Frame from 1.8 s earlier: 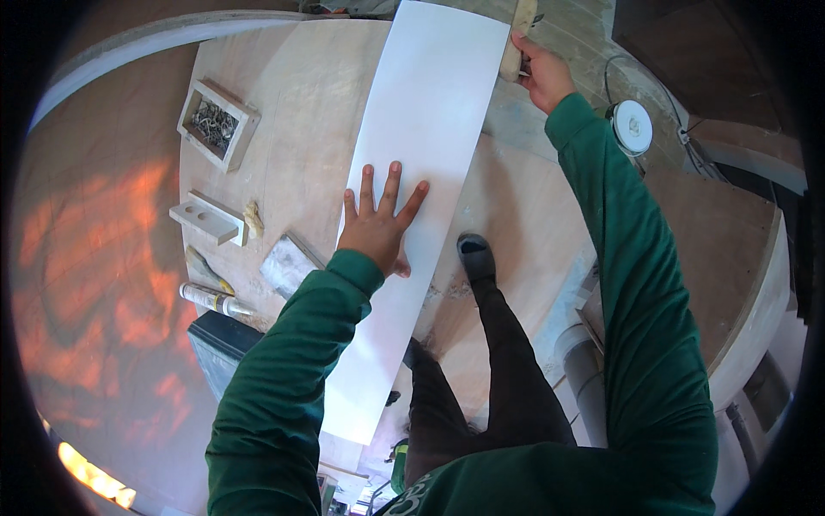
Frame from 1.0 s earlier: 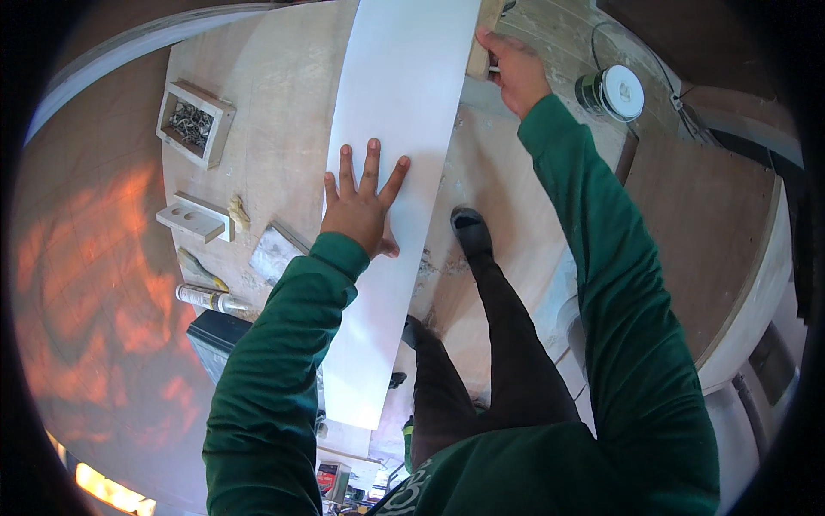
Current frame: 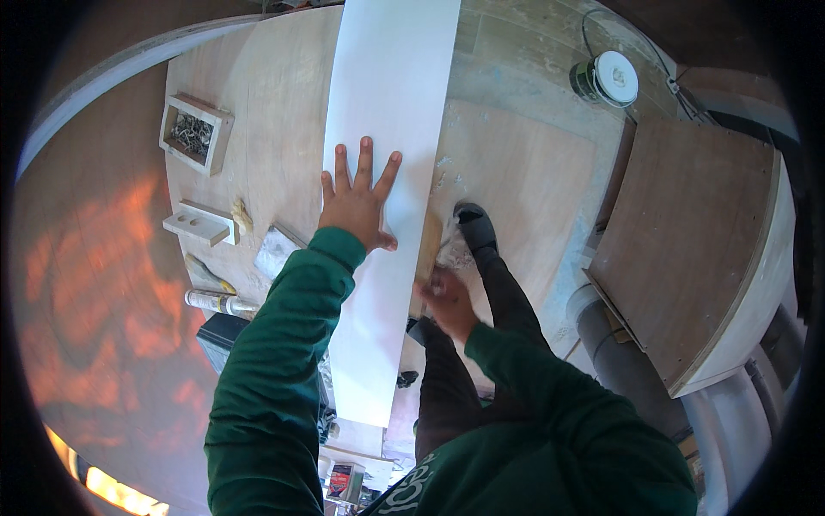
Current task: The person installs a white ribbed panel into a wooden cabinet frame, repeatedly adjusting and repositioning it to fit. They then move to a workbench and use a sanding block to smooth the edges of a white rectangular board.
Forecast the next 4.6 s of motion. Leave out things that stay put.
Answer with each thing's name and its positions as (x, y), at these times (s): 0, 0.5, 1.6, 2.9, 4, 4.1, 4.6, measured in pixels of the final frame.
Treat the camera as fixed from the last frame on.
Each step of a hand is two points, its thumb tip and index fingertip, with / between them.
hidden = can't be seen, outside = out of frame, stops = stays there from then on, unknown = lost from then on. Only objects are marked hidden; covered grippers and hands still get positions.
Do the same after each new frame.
wooden hand plane: (431, 255) (483, 49) (463, 38) (450, 115) (432, 293) (444, 225) (443, 152)
left hand: (387, 245)/(396, 153) (389, 250)/(393, 155) (388, 250)/(393, 155) (386, 237)/(396, 147) (383, 227)/(394, 142) (384, 225)/(398, 141) unknown
right hand: (416, 285)/(418, 272) (479, 58)/(470, 59) (454, 41)/(451, 46) (439, 125)/(441, 126) (421, 312)/(425, 301) (433, 247)/(437, 237) (432, 159)/(433, 152)

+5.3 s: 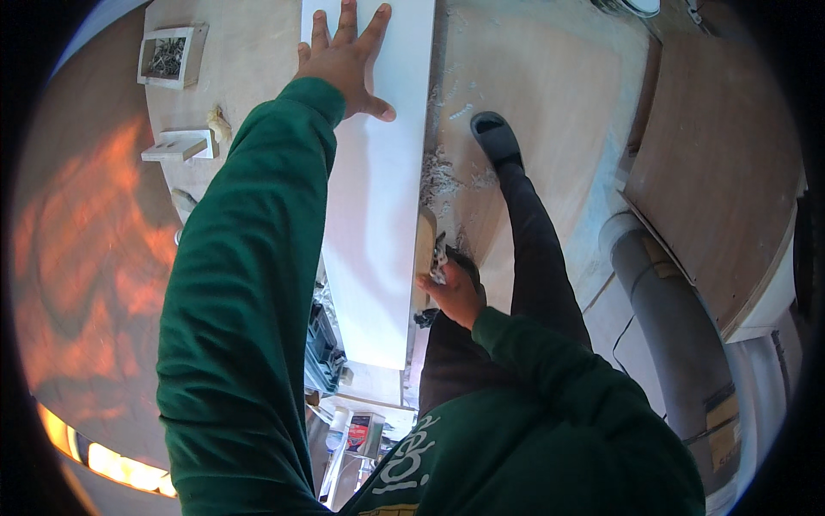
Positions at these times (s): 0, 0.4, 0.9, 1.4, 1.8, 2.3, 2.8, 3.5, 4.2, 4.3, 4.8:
wooden hand plane: (427, 255) (479, 211) (487, 183) (441, 99) (435, 148) (426, 224) (427, 284) (430, 175) (420, 311) (432, 262) (430, 190)
right hand: (417, 274)/(424, 261) (470, 226)/(475, 218) (483, 196)/(481, 186) (434, 96)/(434, 93) (425, 131)/(421, 122) (416, 240)/(421, 230) (420, 296)/(428, 289) (420, 178)/(425, 161) (414, 320)/(425, 315) (424, 279)/(431, 275) (419, 185)/(422, 175)

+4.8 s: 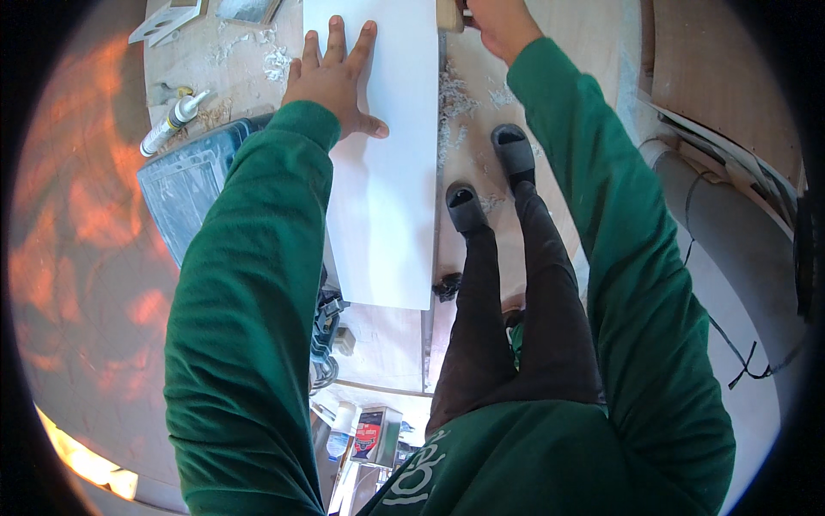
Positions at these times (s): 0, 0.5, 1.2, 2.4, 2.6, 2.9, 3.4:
wooden hand plane: (450, 9) (446, 124) (451, 73) (484, 193) (472, 160) (452, 132) (443, 120)
right hand: outside (434, 150)/(443, 152) (438, 81)/(441, 81) (476, 219)/(479, 217) (467, 180)/(465, 180) (446, 152)/(447, 151) (433, 134)/(435, 134)

